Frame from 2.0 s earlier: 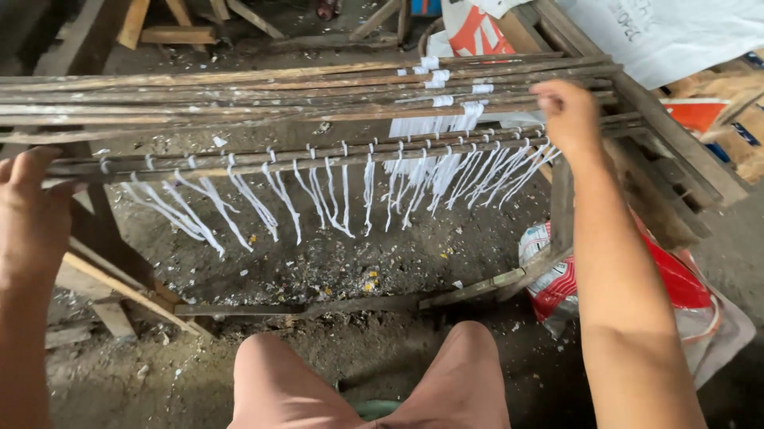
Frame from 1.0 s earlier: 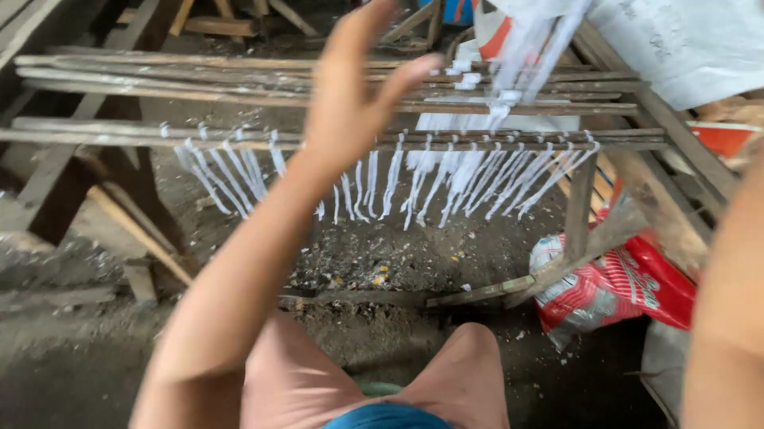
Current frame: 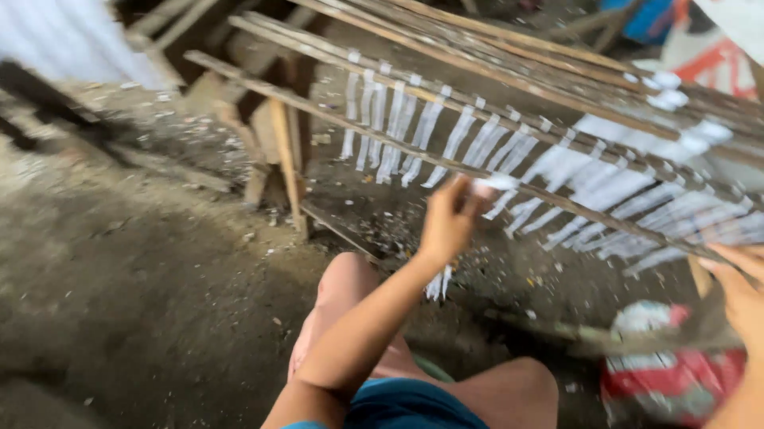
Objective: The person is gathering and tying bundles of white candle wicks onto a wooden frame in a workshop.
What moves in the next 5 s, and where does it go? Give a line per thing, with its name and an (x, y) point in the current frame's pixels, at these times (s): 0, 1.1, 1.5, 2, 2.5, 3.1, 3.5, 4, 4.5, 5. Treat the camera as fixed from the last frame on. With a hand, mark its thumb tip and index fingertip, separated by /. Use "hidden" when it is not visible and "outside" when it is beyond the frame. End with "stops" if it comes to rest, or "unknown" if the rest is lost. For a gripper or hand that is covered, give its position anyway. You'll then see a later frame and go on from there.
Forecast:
wooden rod with hanging white wicks: (477, 174) (498, 218) (512, 223) (458, 196) (469, 208) stops
bundle of white candle wicks: (472, 214) (468, 213) (477, 212) (459, 217) (462, 214) (461, 205) (420, 197) (405, 193) (406, 193) (416, 200)
left hand: (484, 191)/(475, 202) (481, 214)/(478, 216) (491, 208)/(490, 206) (473, 212)/(472, 224) (469, 213)/(472, 221) (460, 214)/(466, 215) (428, 202)/(415, 223) (418, 197)/(414, 212) (420, 198)/(412, 217) (431, 210)/(424, 211)
right hand: (711, 259)/(710, 251) (685, 272)/(690, 260) (681, 274)/(687, 258) (499, 233)/(489, 219) (496, 209)/(487, 211) (487, 207)/(484, 204) (540, 226)/(535, 232) (566, 238)/(563, 240) outside/(757, 314) (700, 310)/(657, 318)

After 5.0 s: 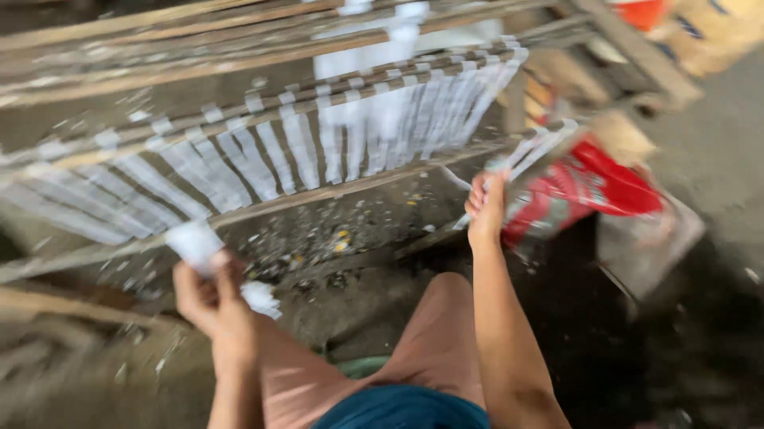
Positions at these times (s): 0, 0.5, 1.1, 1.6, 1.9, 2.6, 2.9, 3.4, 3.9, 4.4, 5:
bundle of white candle wicks: (203, 253) (213, 246) (207, 247) (185, 252) (183, 248) (209, 242) (206, 242) (210, 240) (206, 243) (193, 247) (196, 244)
left hand: (220, 255)/(217, 260) (218, 252)/(231, 250) (213, 253)/(228, 245) (201, 255)/(203, 241) (201, 252)/(202, 242) (212, 252)/(225, 251) (206, 253)/(220, 249) (212, 257)/(229, 251) (206, 259)/(224, 255) (195, 256)/(210, 257) (201, 256)/(213, 261)
right hand: (502, 165)/(481, 191) (218, 241)/(216, 234) (238, 217)/(236, 221) (441, 162)/(415, 164) (499, 144)/(490, 163) (283, 245)/(277, 254) (212, 224)/(213, 225) (274, 211)/(261, 219) (241, 223)/(239, 223) (418, 172)/(403, 181) (421, 185)/(392, 204)

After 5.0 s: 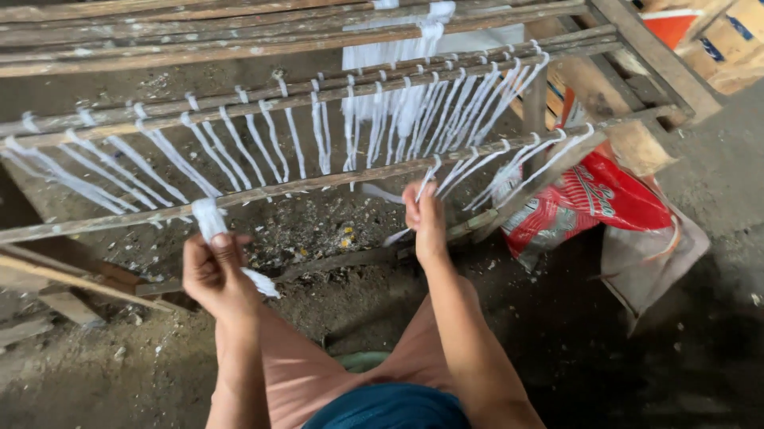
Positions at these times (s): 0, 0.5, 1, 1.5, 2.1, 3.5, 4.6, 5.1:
bundle of white candle wicks: (211, 224) (218, 226) (215, 226) (221, 226) (219, 222) (222, 221) (215, 224) (192, 221)
left hand: (215, 236)/(227, 242) (218, 242)/(226, 234) (215, 239)/(227, 234) (215, 242)/(227, 236) (217, 239)/(225, 236) (219, 235)/(230, 235) (212, 242)/(227, 237) (187, 233)/(208, 236)
right hand: (434, 183)/(403, 200) (236, 233)/(232, 215) (222, 218)/(231, 213) (239, 212)/(248, 217) (285, 199)/(263, 220) (232, 223)/(232, 215) (244, 210)/(235, 220) (305, 187)/(292, 206)

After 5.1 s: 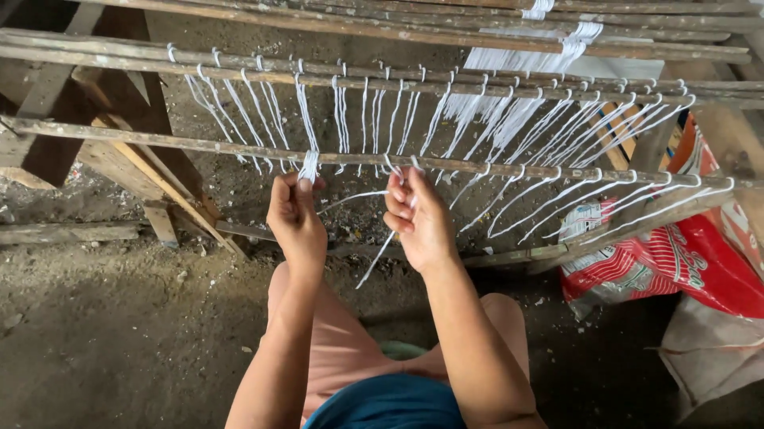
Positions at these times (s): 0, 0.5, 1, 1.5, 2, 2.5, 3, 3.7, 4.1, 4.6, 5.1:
bundle of white candle wicks: (308, 170) (310, 172) (310, 173) (285, 166) (286, 173) (252, 161) (260, 163) (258, 166) (258, 166) (246, 167) (249, 173)
left hand: (301, 179)/(316, 188) (304, 185)/(317, 190) (306, 194)/(316, 195) (264, 179)/(281, 184) (277, 194)/(289, 191) (239, 178)/(256, 179) (247, 180)/(266, 182) (250, 184)/(267, 182) (243, 189)/(258, 186) (225, 177)/(234, 185) (237, 193)/(249, 193)
right hand: (413, 166)/(394, 181) (443, 164)/(414, 177) (346, 283)/(357, 290) (330, 180)/(329, 176) (294, 186)/(297, 172) (352, 167)/(322, 171) (325, 169)/(303, 190) (334, 205)/(317, 225) (296, 243)/(301, 254) (261, 162)/(262, 171) (298, 160)/(292, 165)

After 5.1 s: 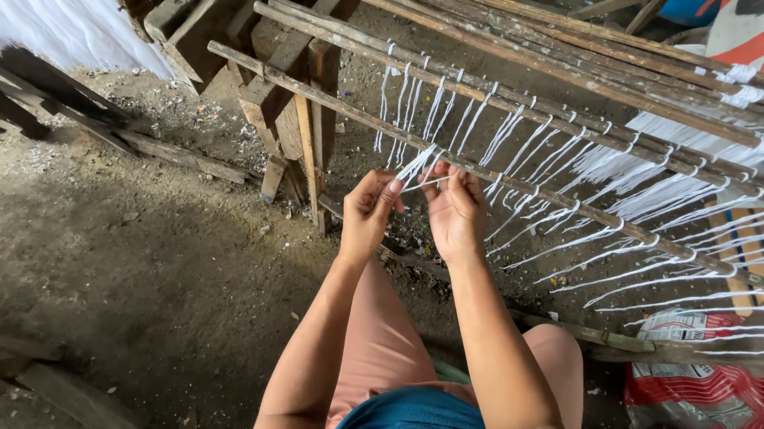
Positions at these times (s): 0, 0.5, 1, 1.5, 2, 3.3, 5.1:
bundle of white candle wicks: (413, 167) (386, 143) (372, 132) (371, 141) (370, 140) (357, 115) hidden
left hand: (398, 181)/(406, 184) (366, 149)/(376, 153) (348, 133)/(361, 136) (361, 149)/(373, 161) (358, 155)/(366, 164) (329, 130)/(336, 135) (286, 106)/(297, 92)
right hand: (459, 170)/(453, 172) (425, 156)/(404, 149) (428, 158)/(418, 159) (458, 158)/(420, 164) (401, 213)/(397, 228) (409, 159)/(386, 162) outside

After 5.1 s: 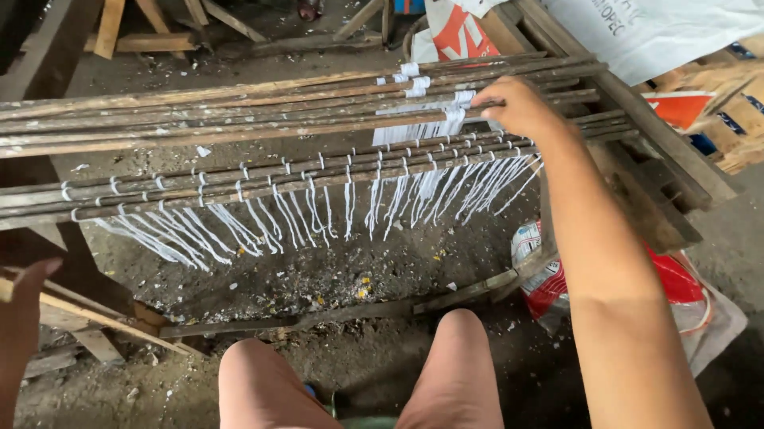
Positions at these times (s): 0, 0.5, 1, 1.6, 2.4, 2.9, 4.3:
wooden rod with hanging white wicks: (316, 176) (316, 176) (316, 176) (316, 176) (316, 176) (316, 176) (102, 266)
right hand: (484, 112)/(472, 104) (577, 161)/(564, 127) (488, 193)/(476, 151) (428, 194)/(412, 155) (312, 216)/(291, 172) (262, 231)/(221, 186) (116, 215)/(102, 201)

